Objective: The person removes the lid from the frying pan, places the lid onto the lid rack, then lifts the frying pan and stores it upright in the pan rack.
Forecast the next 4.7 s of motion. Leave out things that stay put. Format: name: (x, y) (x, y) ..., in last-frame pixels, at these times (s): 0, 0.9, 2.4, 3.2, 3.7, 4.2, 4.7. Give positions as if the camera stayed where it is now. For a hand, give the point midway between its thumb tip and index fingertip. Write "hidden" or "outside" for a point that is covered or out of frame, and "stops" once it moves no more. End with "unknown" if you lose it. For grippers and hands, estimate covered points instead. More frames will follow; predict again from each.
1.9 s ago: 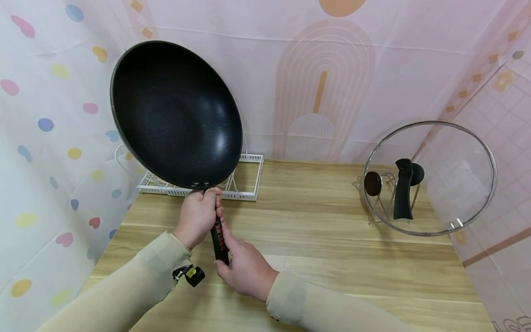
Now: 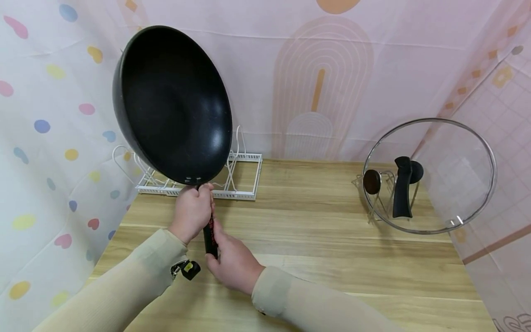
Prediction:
black frying pan: (174, 112) (177, 117) (189, 128) (195, 132) (198, 135) (202, 139) (205, 142)
left hand: (199, 188) (198, 190) (204, 196) (206, 197) (207, 198) stops
right hand: (198, 232) (196, 234) (201, 240) (202, 242) (203, 243) (205, 246) (205, 248)

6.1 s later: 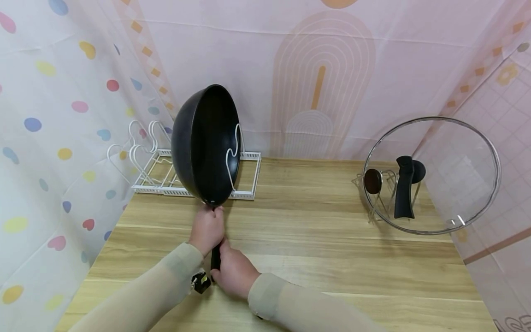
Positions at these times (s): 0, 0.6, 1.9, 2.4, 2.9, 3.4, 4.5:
right hand: (205, 253) (206, 255) (207, 255) (207, 255) (207, 255) (207, 254) (231, 239)

